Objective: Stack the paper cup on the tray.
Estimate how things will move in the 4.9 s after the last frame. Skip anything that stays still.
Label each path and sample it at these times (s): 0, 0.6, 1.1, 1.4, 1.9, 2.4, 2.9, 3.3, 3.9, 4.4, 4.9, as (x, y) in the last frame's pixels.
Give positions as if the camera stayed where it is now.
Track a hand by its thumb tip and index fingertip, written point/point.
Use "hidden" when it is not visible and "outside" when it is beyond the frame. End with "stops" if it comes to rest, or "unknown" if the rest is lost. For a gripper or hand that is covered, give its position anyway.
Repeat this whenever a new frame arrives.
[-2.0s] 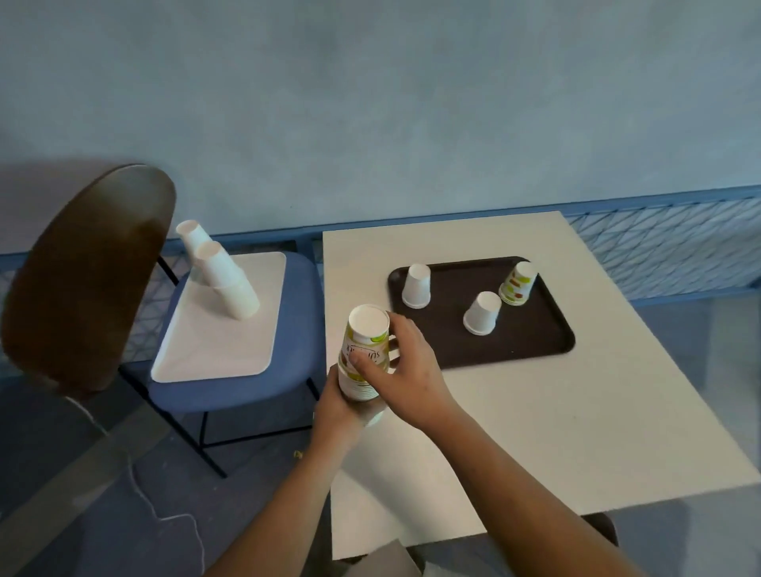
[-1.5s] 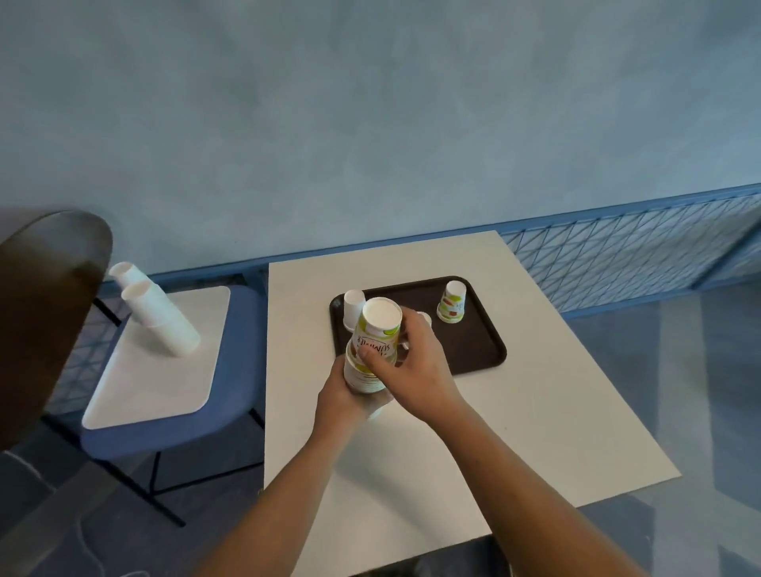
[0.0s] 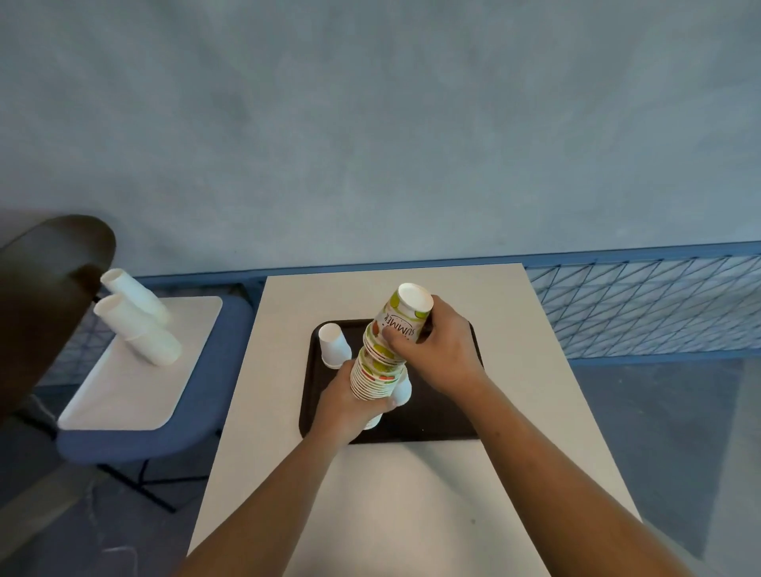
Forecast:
tall stack of fruit-patterned paper cups: (378, 366) (387, 366) (380, 366) (388, 366) (408, 362) (410, 361) (408, 364) (404, 363) (410, 360) (425, 360) (419, 385)
short stack of fruit-patterned paper cups: (402, 319) (487, 294) (448, 327) (448, 329) (474, 316) (474, 316) (474, 316) (474, 316) hidden hidden hidden
short stack of fruit-patterned paper cups: hidden hidden hidden hidden hidden hidden (482, 290) (470, 298) (464, 319) stops
left hand: (398, 404)/(376, 367) (416, 406)/(389, 372) (405, 409)/(381, 372) (415, 404)/(388, 369) (433, 397)/(404, 364) (435, 399)/(404, 365) (434, 397)/(405, 366) (430, 395)/(401, 365) (438, 395)/(408, 366) (448, 405)/(418, 366) (448, 409)/(416, 374)
right hand: (386, 329)/(409, 301) (476, 295)/(481, 297) (434, 338)/(451, 330) (441, 346)/(462, 323) (407, 344)/(414, 315) (410, 334)/(423, 305) (478, 283)/(469, 290) (456, 298)/(472, 298) (439, 350)/(437, 316) (419, 358)/(428, 326) (440, 328)/(447, 318)

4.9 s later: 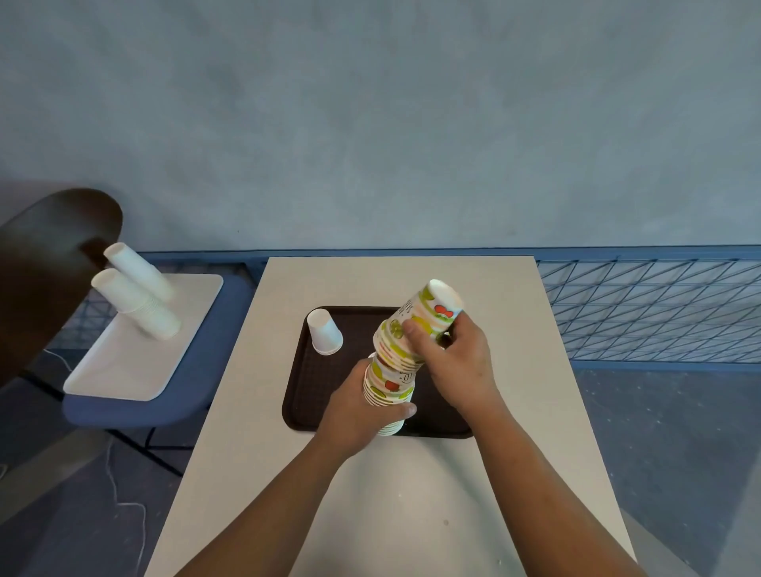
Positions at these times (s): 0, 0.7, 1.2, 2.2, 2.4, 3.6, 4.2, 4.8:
tall stack of fruit-patterned paper cups: (390, 381) (380, 350) (380, 346) (391, 370) (390, 357) (394, 344) (397, 346) (401, 364)
short stack of fruit-patterned paper cups: (419, 324) (448, 289) (436, 310) hidden hidden hidden hidden hidden
short stack of fruit-patterned paper cups: hidden hidden hidden (408, 311) (445, 289) (438, 305) (438, 305) hidden
left hand: (416, 409)/(391, 368) (405, 389)/(380, 351) (405, 384)/(382, 349) (417, 398)/(393, 362) (414, 396)/(392, 363) (414, 390)/(394, 354) stops
right hand: (409, 323)/(421, 313) (433, 288)/(453, 285) (420, 304)/(432, 286) (400, 311)/(412, 298) (448, 279)/(441, 284) (379, 357)/(394, 329) (387, 343)/(400, 317) (447, 299)/(448, 298)

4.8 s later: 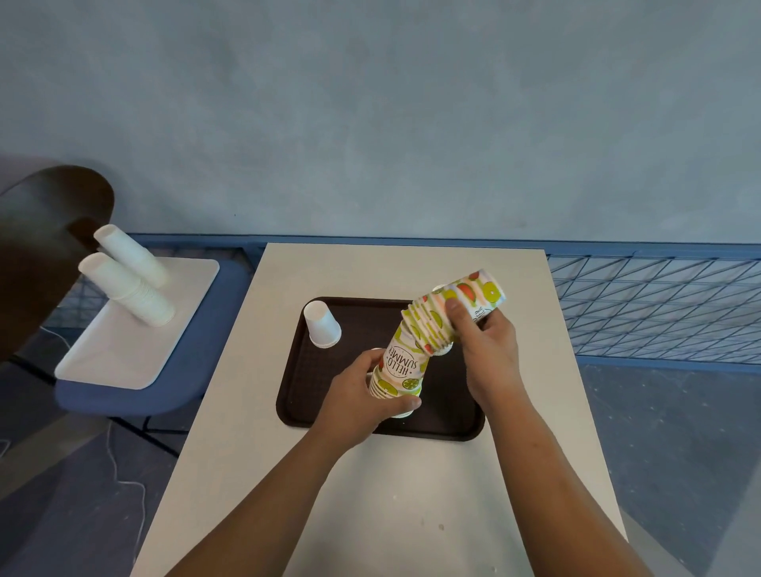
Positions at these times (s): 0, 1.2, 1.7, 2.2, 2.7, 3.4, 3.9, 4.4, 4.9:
tall stack of fruit-patterned paper cups: (400, 369) (397, 305) (419, 262) (433, 274) (443, 295) (448, 295) stops
left hand: (417, 398)/(392, 353) (421, 331)/(396, 300) (439, 284)/(420, 253) (453, 293)/(435, 263) (458, 299)/(441, 272) (462, 308)/(438, 271) (380, 351)/(362, 316) (162, 403)/(153, 377) (56, 406)/(42, 381)
right hand: (452, 301)/(452, 298) (438, 337)/(469, 303) (458, 344)/(471, 320) (457, 341)/(470, 316) (467, 339)/(478, 317) (472, 343)/(484, 322) (411, 375)/(422, 346) (195, 408)/(219, 366) (72, 399)/(103, 347)

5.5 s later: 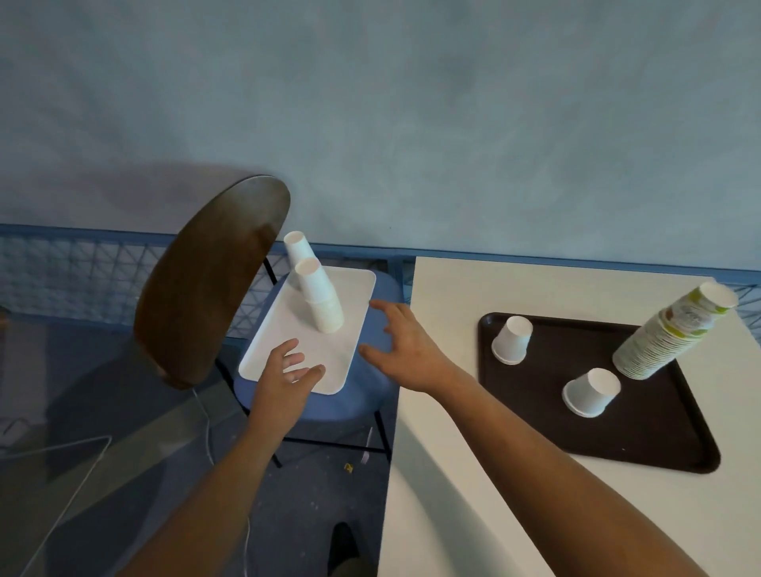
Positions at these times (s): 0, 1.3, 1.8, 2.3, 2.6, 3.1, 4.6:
tall stack of white paper cups: (320, 296) (324, 307) (329, 305) (353, 298) (394, 327) (483, 404) (592, 413)
left hand: (324, 367)/(301, 344) (326, 338)/(315, 321) (335, 333)/(317, 307) (358, 334)/(337, 307) (405, 373)/(380, 339) (502, 477)/(465, 428) (652, 464)/(602, 410)
right hand: (361, 347)/(373, 302) (302, 289)/(321, 274) (312, 282)/(336, 273) (332, 281)/(355, 263) (381, 315)/(407, 286) (501, 411)/(524, 376) (736, 351)/(737, 336)

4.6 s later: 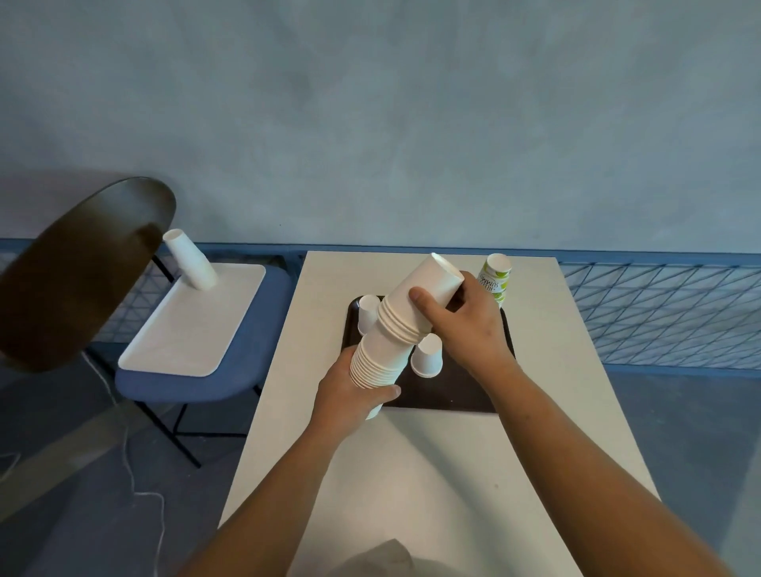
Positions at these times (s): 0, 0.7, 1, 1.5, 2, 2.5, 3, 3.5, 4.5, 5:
tall stack of white paper cups: (380, 360) (376, 345) (375, 343) (375, 345) (384, 345) (387, 349) (385, 349) (376, 372) (373, 351) (379, 345)
short stack of white paper cups: (421, 297) (463, 303) (454, 315) (429, 350) (425, 359) (425, 359) (425, 359) (425, 359) (425, 359) hidden
short stack of white paper cups: hidden hidden hidden hidden hidden hidden hidden (403, 318) (455, 322) (430, 344)
left hand: (399, 390)/(373, 353) (397, 383)/(365, 352) (391, 378)/(362, 344) (391, 379)/(365, 346) (401, 379)/(375, 348) (406, 389)/(381, 355) (407, 387)/(380, 352) (401, 387)/(376, 355) (394, 376)/(370, 347) (401, 370)/(376, 342)
right hand: (415, 289)/(437, 281) (469, 294)/(469, 301) (450, 310)/(469, 312) (417, 359)/(440, 339) (419, 334)/(418, 302) (382, 339)/(394, 314) (383, 336)/(395, 309) (396, 317)/(412, 295) (446, 314)/(466, 310) (424, 335)/(452, 304)

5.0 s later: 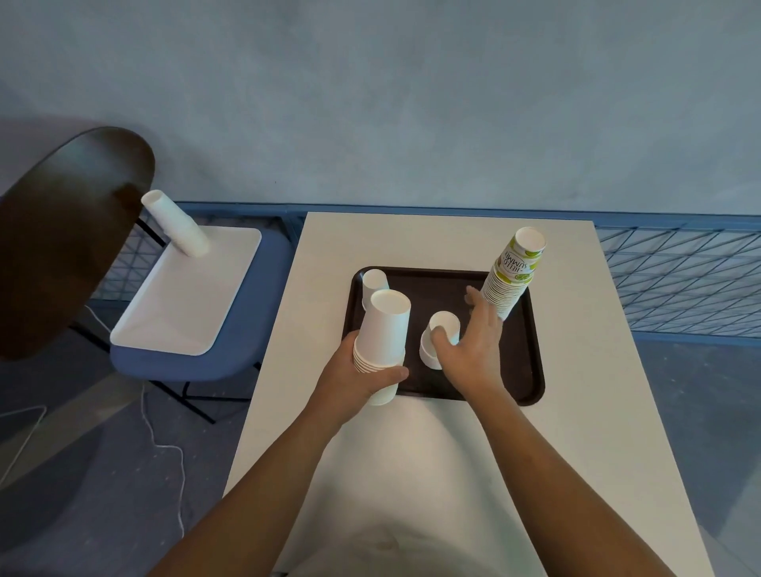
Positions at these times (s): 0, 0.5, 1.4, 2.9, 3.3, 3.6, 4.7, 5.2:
tall stack of white paper cups: (382, 340) (399, 345) (393, 344) (409, 339) (412, 343) (413, 344) (405, 335) (400, 327)
short stack of white paper cups: hidden hidden (503, 296) hidden hidden hidden (449, 334) hidden
short stack of white paper cups: hidden hidden hidden hidden hidden hidden (491, 297) (445, 325)
left hand: (406, 372)/(379, 335) (426, 389)/(398, 347) (419, 376)/(390, 342) (430, 384)/(409, 344) (435, 386)/(409, 345) (433, 386)/(411, 341) (424, 368)/(401, 333) (423, 357)/(396, 319)
right hand: (435, 329)/(469, 291) (393, 338)/(408, 306) (498, 285)/(508, 288) (405, 326)/(425, 303) (408, 328)/(431, 302) (412, 323)/(433, 292) (486, 288)/(502, 291) (442, 334)/(468, 300)

